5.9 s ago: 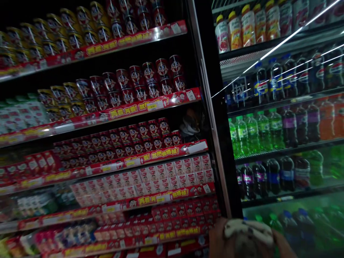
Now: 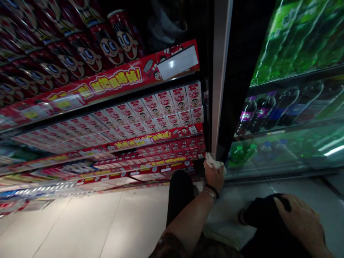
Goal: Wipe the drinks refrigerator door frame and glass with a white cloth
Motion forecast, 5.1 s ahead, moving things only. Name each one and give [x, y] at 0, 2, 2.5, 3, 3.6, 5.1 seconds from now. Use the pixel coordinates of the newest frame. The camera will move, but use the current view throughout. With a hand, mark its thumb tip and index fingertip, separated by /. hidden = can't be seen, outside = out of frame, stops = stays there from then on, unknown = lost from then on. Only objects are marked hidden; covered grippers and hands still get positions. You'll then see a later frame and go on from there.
white spotted cloth: [216, 163] [217, 168] [218, 160] [219, 147] [212, 138] [239, 46]
left hand: [221, 166]/[211, 156] [225, 177]/[214, 164] unknown
right hand: [277, 204]/[278, 201] [277, 199]/[285, 197] [273, 197]/[283, 196] [272, 197]/[278, 197] [273, 197]/[275, 197] unknown

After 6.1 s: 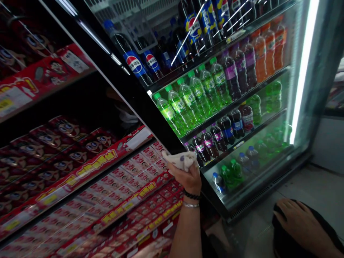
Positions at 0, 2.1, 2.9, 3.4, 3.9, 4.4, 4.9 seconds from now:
white spotted cloth: [181, 160] [146, 98] [202, 136] [180, 103] [160, 65] outside outside
left hand: [188, 163]/[168, 161] [170, 107]/[140, 79] [207, 146]/[213, 127] [203, 111]/[170, 90] [122, 96]/[82, 81] [133, 91]/[94, 80] [132, 91]/[95, 82]
right hand: [278, 212]/[277, 209] [274, 206]/[271, 204] unknown

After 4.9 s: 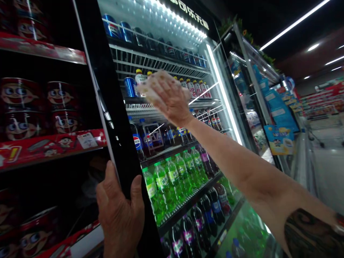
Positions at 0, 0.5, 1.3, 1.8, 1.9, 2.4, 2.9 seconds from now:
white spotted cloth: [163, 87] [184, 108] [210, 133] [243, 169] [230, 164] [190, 171] [245, 171]
left hand: [141, 179]/[108, 164] [142, 178]/[110, 163] [144, 182]/[110, 161] [144, 186]/[111, 163] [145, 186]/[112, 162] unknown

